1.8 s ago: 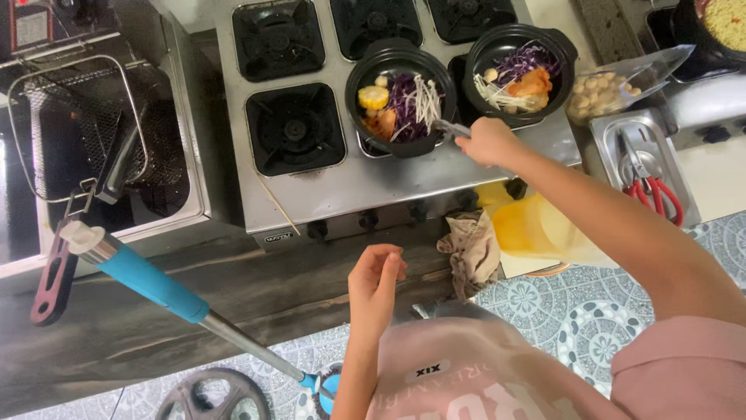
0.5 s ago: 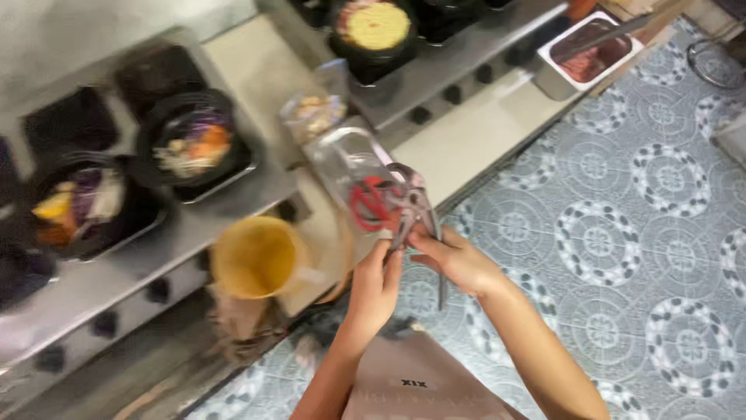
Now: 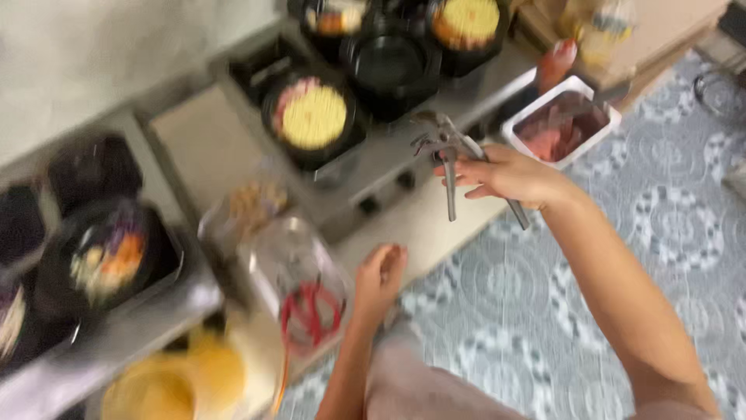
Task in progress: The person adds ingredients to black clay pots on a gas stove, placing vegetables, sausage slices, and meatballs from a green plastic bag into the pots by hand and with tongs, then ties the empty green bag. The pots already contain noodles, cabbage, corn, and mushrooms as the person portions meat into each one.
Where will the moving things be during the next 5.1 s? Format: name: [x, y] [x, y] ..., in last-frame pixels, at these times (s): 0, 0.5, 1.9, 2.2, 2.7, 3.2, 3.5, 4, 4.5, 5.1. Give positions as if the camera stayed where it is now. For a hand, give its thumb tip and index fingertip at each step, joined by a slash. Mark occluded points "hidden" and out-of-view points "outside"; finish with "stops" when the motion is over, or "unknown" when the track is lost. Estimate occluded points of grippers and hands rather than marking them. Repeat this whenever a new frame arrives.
metal pot-gripping pliers: [457, 149] outside outside outside [264, 93] [53, 305] outside outside outside outside
black clay pot with round corn slice and vegetables: [336, 14] [336, 14] [310, 32] outside [185, 149] outside outside outside outside outside
left hand: [404, 258]/[401, 252] [417, 179]/[414, 177] [414, 171]/[414, 174] [406, 161]/[403, 164] [358, 288]/[357, 284] outside outside outside outside outside
right hand: [455, 171]/[441, 167] outside [361, 17]/[377, 8] outside [279, 105]/[306, 95] [106, 274]/[137, 257] outside/[39, 307] outside/[36, 340] [22, 350]/[50, 356] [35, 353]/[69, 349]

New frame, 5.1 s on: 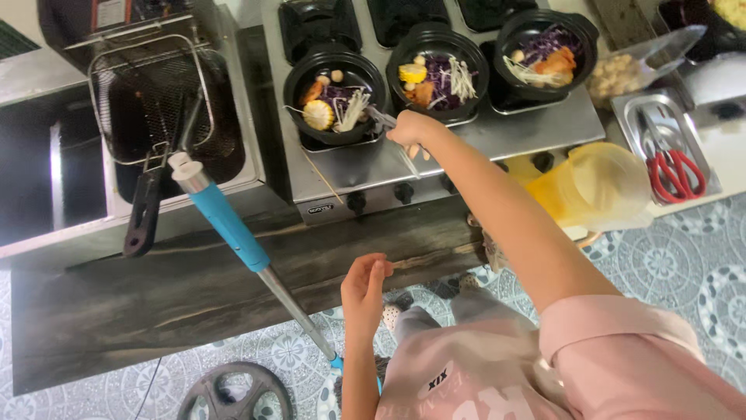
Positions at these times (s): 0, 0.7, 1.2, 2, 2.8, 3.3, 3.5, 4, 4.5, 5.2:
metal pot-gripping pliers: [385, 120] [408, 238] [425, 243] [425, 243] [425, 243] [425, 243] [425, 243] [425, 243] [425, 243] hidden
black clay pot with round corn slice and vegetables: [335, 98] [359, 115] stops
steel tray of sausage slices: outside outside outside outside outside outside outside [574, 323] [442, 312] [422, 254]
metal tongs: hidden hidden hidden outside outside outside outside [692, 294] [541, 308] [456, 268]
left hand: [380, 264]/[384, 258] [407, 251]/[407, 247] [573, 268]/[582, 275] outside outside/[745, 158] [724, 249]/[711, 246] [687, 289]/[672, 287] [574, 357]/[573, 360] [458, 351]/[443, 353] [411, 306]/[392, 292]
right hand: [386, 135]/[401, 145] [414, 253]/[415, 231] [665, 300]/[671, 290] outside outside outside outside [670, 279]/[652, 263] [533, 292]/[515, 274] [475, 269]/[478, 263]

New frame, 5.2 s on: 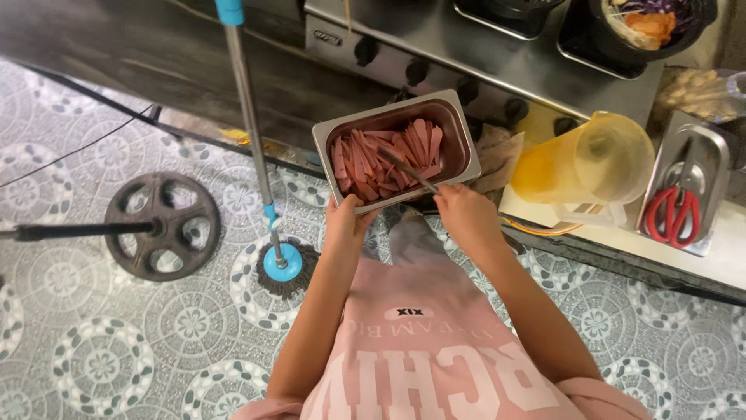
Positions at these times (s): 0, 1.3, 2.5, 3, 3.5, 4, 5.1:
steel tray of sausage slices: [396, 152] [410, 138] [417, 137] [404, 140] [410, 141] stops
metal tongs: [417, 175] [485, 96] [495, 124] [473, 134] [486, 149] [495, 157] [526, 134]
small bunch of pink sausage slices: hidden hidden [423, 102] outside hidden hidden outside
small bunch of pink sausage slices: hidden hidden hidden hidden hidden [438, 140] outside
left hand: [358, 201]/[350, 181] [344, 164]/[333, 159] [415, 104]/[415, 99] outside [424, 161]/[427, 160] [428, 163]/[435, 157] [483, 39]/[478, 31]
right hand: [436, 199]/[443, 196] [465, 124]/[476, 121] [466, 148]/[472, 150] [449, 153]/[456, 157] [458, 167]/[463, 171] [464, 175]/[470, 179] [492, 156]/[496, 159]

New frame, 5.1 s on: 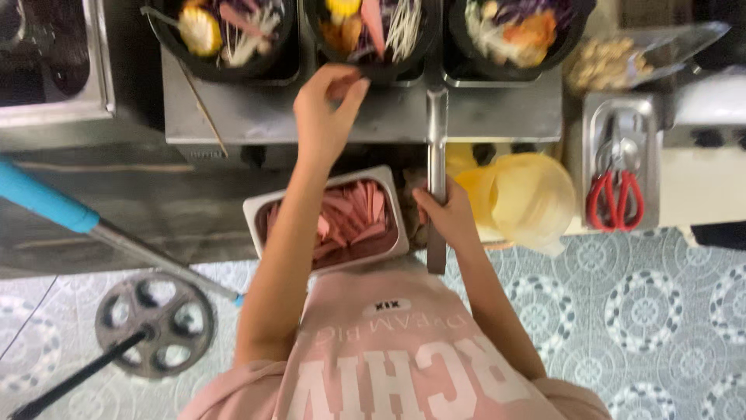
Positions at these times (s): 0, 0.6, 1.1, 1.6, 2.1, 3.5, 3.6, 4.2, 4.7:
steel tray of sausage slices: [331, 222] [331, 222] [331, 222] [331, 222] [331, 222] [331, 222] [321, 221] [321, 215] [257, 241]
metal tongs: [436, 177] [423, 205] [427, 218] [432, 213] [492, 199] [372, 230] [347, 223] [342, 220] [282, 246]
small bunch of pink sausage slices: hidden hidden [376, 205] [375, 215] [426, 220] outside stops
left hand: [359, 87]/[352, 80] [384, 199]/[373, 182] [380, 208]/[376, 190] [365, 215]/[363, 182] [407, 228]/[413, 187] [257, 224]/[235, 224] [264, 221]/[253, 223] [275, 220]/[276, 230] [209, 241]/[206, 252]
right hand: [416, 192]/[423, 191] [407, 212]/[413, 212] [411, 221]/[417, 221] [412, 219]/[416, 217] [446, 217]/[446, 206] [367, 228]/[365, 206] [357, 227]/[352, 205] [356, 213]/[352, 192] [313, 238]/[313, 215]

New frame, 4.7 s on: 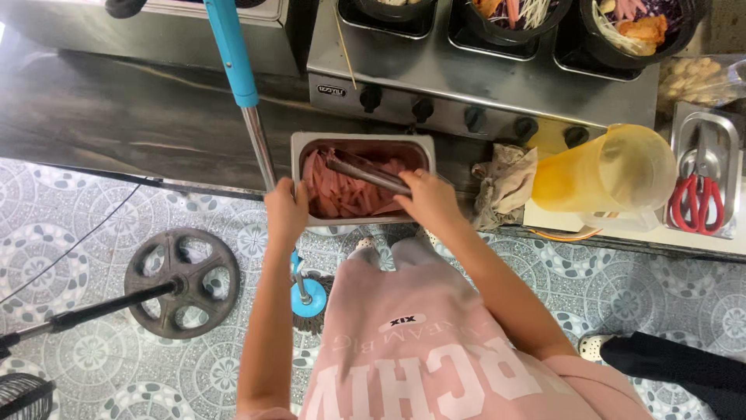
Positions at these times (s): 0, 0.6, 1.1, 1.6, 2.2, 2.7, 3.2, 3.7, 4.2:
steel tray of sausage slices: [362, 178] [388, 165] [362, 152] [362, 152] hidden hidden hidden hidden hidden
metal tongs: [390, 182] [404, 163] [401, 161] [401, 161] hidden hidden hidden hidden hidden
left hand: [302, 182]/[295, 193] [329, 149]/[320, 155] [352, 190]/[351, 187] [380, 299]/[378, 293] outside outside outside outside outside
right hand: [397, 198]/[402, 177] [412, 183]/[418, 166] [385, 176]/[381, 157] [369, 270]/[360, 265] outside outside outside outside outside

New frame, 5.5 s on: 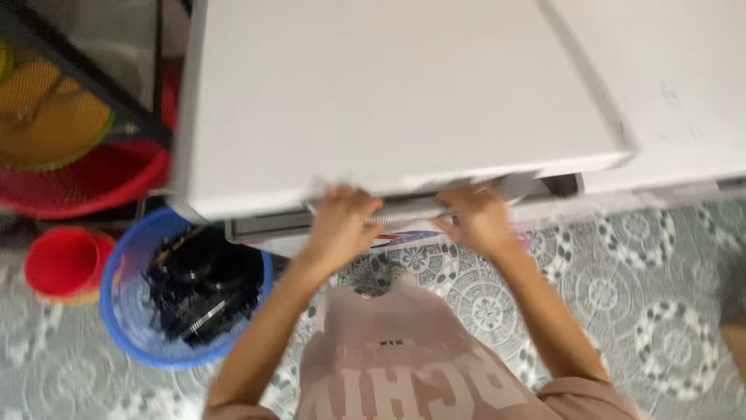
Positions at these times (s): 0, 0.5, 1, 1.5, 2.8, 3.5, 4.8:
white chest freezer lid: [396, 93] hidden hidden hidden outside outside hidden
green plastic bag: hidden [454, 141] [454, 141] [465, 118] [234, 89] [330, 101] outside
green plastic bag with barcode: hidden [344, 67] [344, 67] [344, 67] [344, 67] outside hidden
left hand: [381, 229]/[379, 206] [308, 136]/[291, 123] [368, 191]/[349, 177] [385, 190]/[370, 178] [207, 129]/[205, 127] [287, 146]/[296, 119] outside

